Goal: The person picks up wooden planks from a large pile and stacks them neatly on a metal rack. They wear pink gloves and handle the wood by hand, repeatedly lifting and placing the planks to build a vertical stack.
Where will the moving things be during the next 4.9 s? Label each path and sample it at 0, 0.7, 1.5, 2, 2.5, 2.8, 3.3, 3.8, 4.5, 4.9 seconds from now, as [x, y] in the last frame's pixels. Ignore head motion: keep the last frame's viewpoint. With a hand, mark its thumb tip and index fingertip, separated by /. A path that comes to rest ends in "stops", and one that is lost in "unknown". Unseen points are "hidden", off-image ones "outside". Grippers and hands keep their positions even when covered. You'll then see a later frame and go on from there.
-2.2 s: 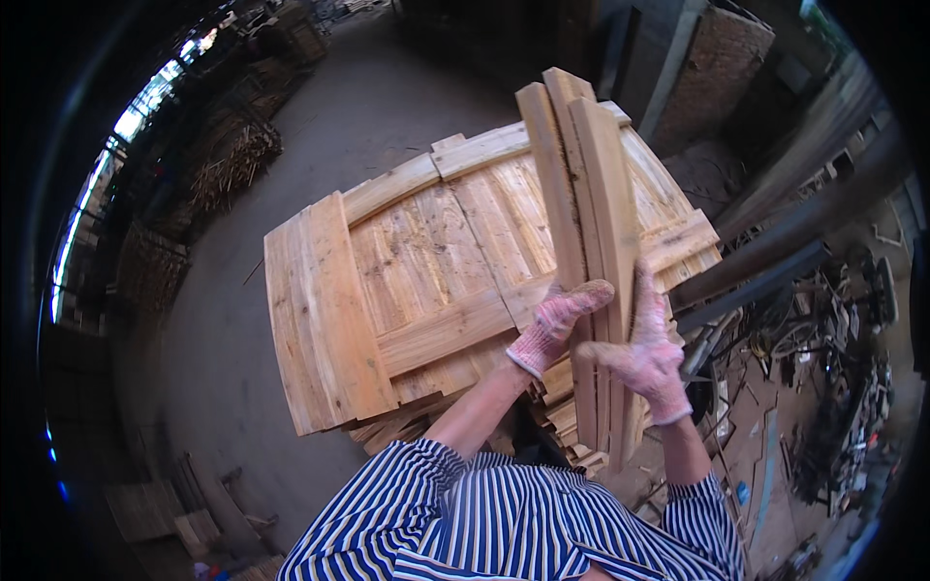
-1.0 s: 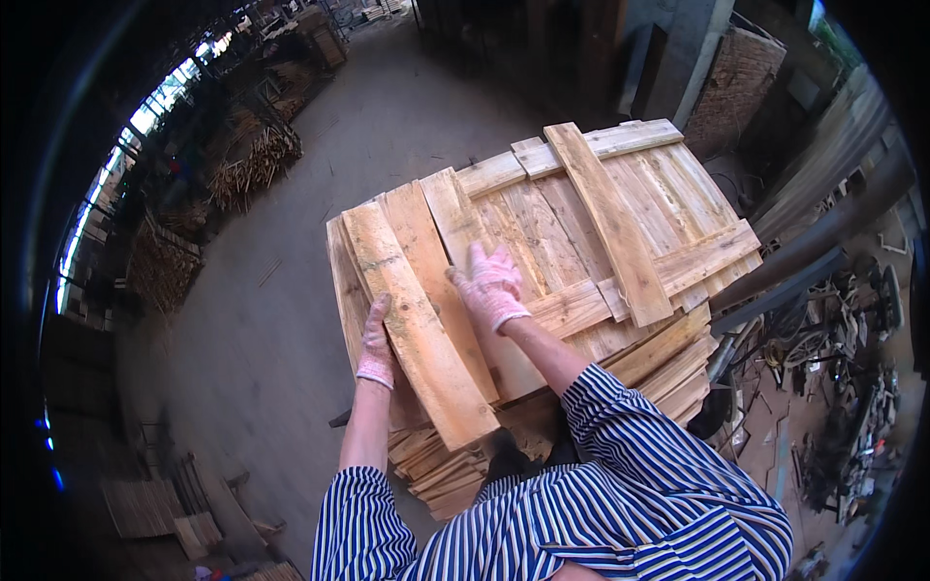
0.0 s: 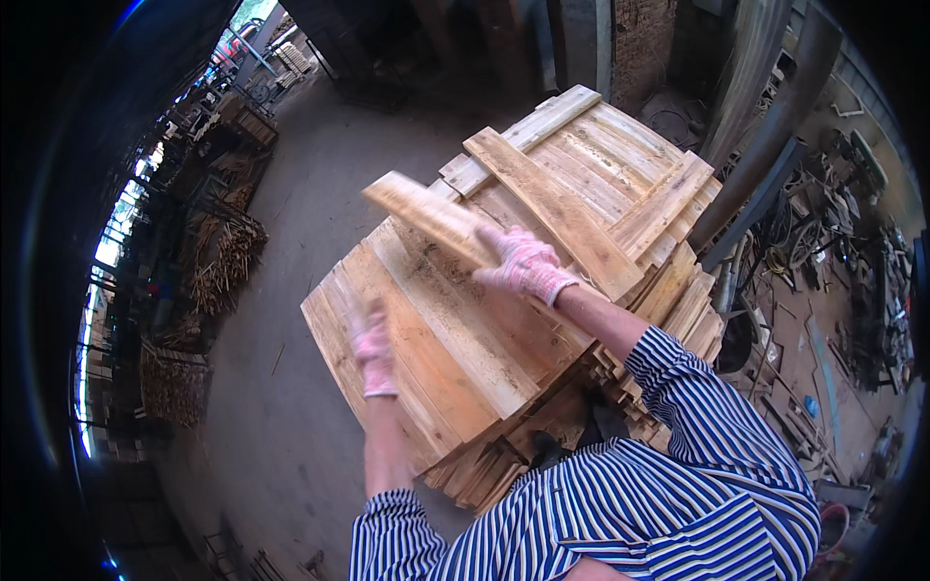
wooden plank: [472, 237] [489, 271] [489, 271] [489, 271] [489, 271] [489, 271] hidden hidden hidden hidden
wooden plank: [554, 208] [524, 232] [546, 236] [546, 236] [546, 236] [546, 236] hidden hidden hidden hidden
bundle of wooden planks: hidden hidden [654, 319] [662, 322] [706, 303] [678, 232] [533, 270] [552, 262] [554, 210] [584, 202]
wooden plank: hidden hidden hidden hidden hidden hidden [552, 201] [583, 197] stops
wooden plank: hidden hidden hidden hidden hidden hidden hidden [575, 168] [608, 142] [611, 181]
left hand: [379, 312]/[355, 302] [338, 371]/[349, 377] [560, 430]/[537, 424] [631, 347]/[612, 329] [683, 390]/[671, 346] [705, 248]/[674, 231] [486, 255]/[491, 241] [505, 215]/[509, 212] [580, 218]/[543, 186] [599, 227]/[574, 197]
right hand: [479, 280]/[488, 238] [525, 241]/[524, 223] [657, 338]/[678, 352] [663, 339]/[675, 350] [690, 351]/[675, 348] [700, 310]/[692, 264] [550, 213]/[554, 190] [576, 183]/[583, 151] [600, 151]/[610, 118] [618, 150]/[608, 134]

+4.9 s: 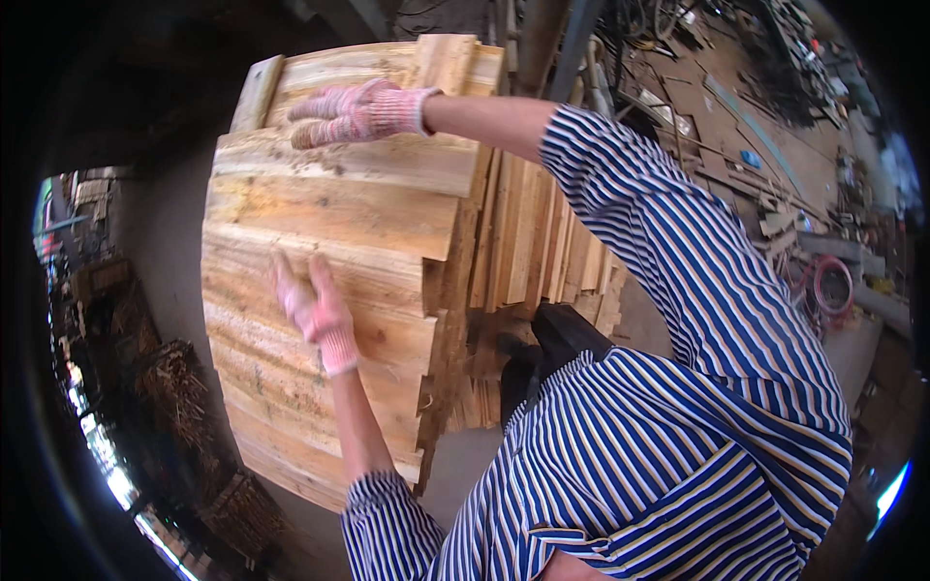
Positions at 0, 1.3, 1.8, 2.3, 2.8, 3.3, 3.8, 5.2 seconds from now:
bundle of wooden planks: hidden [518, 218] [563, 179] [376, 209] [368, 236] [375, 223] [376, 221] [339, 376]
wooden plank: hidden hidden hidden hidden hidden [324, 68] [344, 51] [273, 276]
left hand: [355, 259]/[311, 239] [528, 276]/[494, 264] [612, 311]/[561, 277] [309, 258]/[316, 214] [300, 276]/[290, 264] [283, 241]/[293, 207] [282, 242]/[289, 200] [304, 506]/[312, 497]
right hand: [305, 148]/[297, 115] [532, 228]/[514, 235] [615, 263]/[575, 227] [394, 303]/[388, 162] [339, 126]/[338, 101] [331, 114]/[314, 65] [295, 117]/[285, 84] [439, 433]/[375, 428]

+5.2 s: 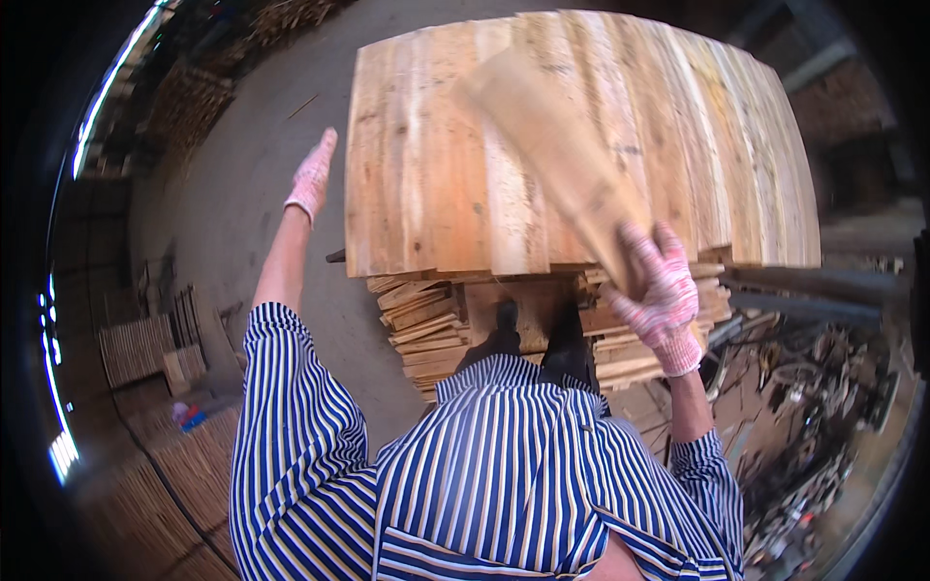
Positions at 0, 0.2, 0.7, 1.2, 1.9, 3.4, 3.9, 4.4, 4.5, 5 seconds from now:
bundle of wooden planks: [559, 160] [520, 225] [488, 207] [430, 197] hidden [505, 202] [559, 201] stops
reddish knotted plank: hidden hidden hidden [667, 306] [649, 316] [739, 206] [771, 208] stops
pale wooden plank: hidden hidden hidden hidden hidden hidden [675, 271] [673, 273] [686, 285] [743, 329]
pale wooden plank: hidden hidden hidden hidden hidden hidden [660, 278] [660, 278] [664, 287] [703, 219]
left hand: [332, 132]/[328, 143] [340, 185]/[381, 197] [310, 223]/[348, 214] [536, 303]/[524, 302] [573, 336]/[578, 330] [499, 246]/[492, 169] [585, 311]/[575, 281] [589, 282]/[595, 271] [606, 307]/[607, 287] [659, 368]/[669, 318]
right hand: [611, 288]/[629, 223] [563, 271]/[526, 221] [488, 278]/[467, 245] [608, 317]/[600, 318] [641, 318]/[644, 331] [734, 223]/[727, 171] [658, 323]/[665, 331] [616, 314]/[621, 315] [632, 307]/[635, 312] [726, 331]/[713, 315]

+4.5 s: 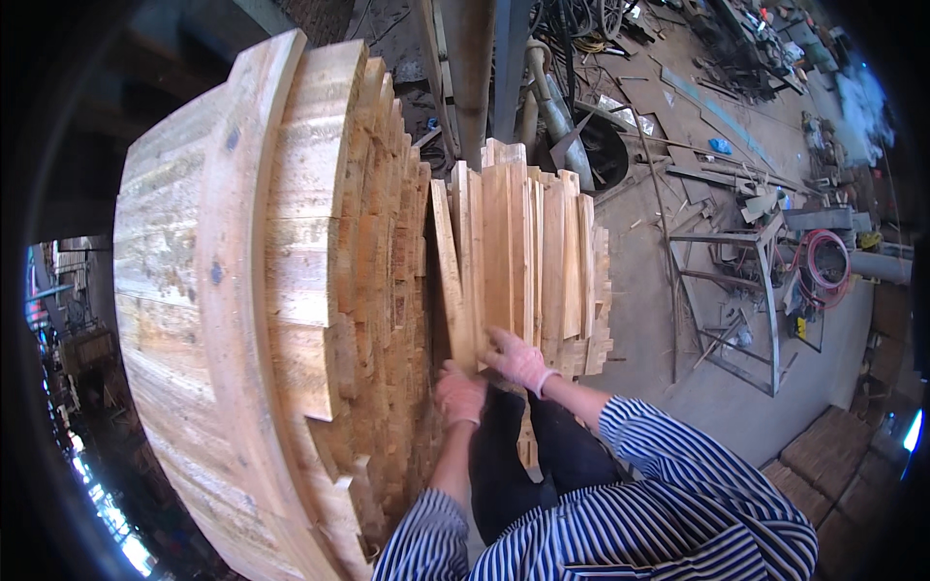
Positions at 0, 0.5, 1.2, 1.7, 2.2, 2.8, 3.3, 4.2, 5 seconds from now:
pale wooden plank: [450, 276] [502, 303] [175, 555] [198, 505] outside stops
pale wooden plank: [468, 261] [354, 234] [146, 199] [175, 249] [143, 285] [138, 303] stops
bundle of wooden planks: hidden hidden hidden hidden hidden [489, 262] [496, 247] [487, 261] [558, 316]
left hand: [477, 376]/[453, 368] [534, 469]/[469, 416] outside/[210, 569] [256, 557]/[221, 539] [245, 574]/[211, 555] [494, 454]/[466, 423] [484, 314]/[454, 305] [492, 321]/[475, 312] [560, 395]/[539, 369]
right hand: [478, 355]/[491, 328] [503, 324]/[489, 281] [113, 262]/[75, 252] [144, 293]/[139, 299] [120, 366]/[95, 361] [529, 282]/[558, 269] [486, 299]/[526, 280] [496, 295]/[520, 286] [576, 345]/[558, 334]

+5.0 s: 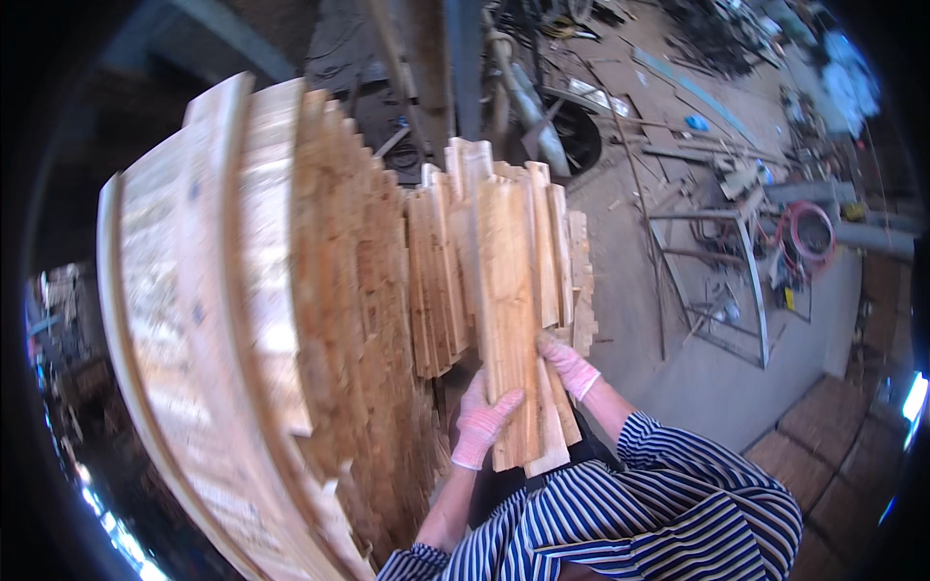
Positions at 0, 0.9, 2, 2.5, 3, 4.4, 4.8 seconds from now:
bundle of wooden planks: [516, 320] [210, 551] outside outside [226, 572] [278, 555] [278, 555]
whitish wooden plank: hidden hidden [212, 543] outside stops
left hand: [523, 394]/[503, 370] [272, 566]/[267, 554] [271, 536]/[251, 557] [299, 569]/[284, 573] [293, 575]/[294, 562] outside/[373, 575] [433, 440]/[444, 443]
right hand: [539, 343]/[524, 332] [202, 500]/[178, 453] [236, 537]/[189, 515] outside/[269, 562] [232, 506]/[197, 485] outside/[411, 574] [463, 367]/[465, 355]

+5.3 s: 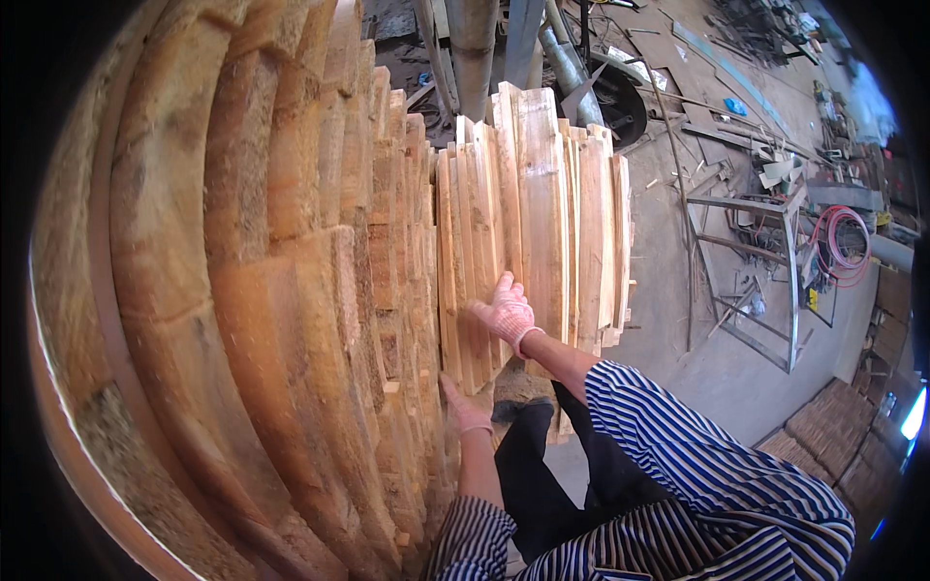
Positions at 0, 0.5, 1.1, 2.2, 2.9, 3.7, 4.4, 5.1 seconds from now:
bundle of wooden planks: [472, 254] [496, 263] [496, 267] [595, 507] hidden hidden outside outside
left hand: [438, 376]/[454, 364] [486, 391]/[500, 387] [498, 397]/[505, 385] [630, 534]/[554, 471] unknown
right hand: [468, 307]/[509, 276] [516, 286]/[529, 276] [507, 299]/[516, 295] [647, 453]/[596, 426] outside unknown

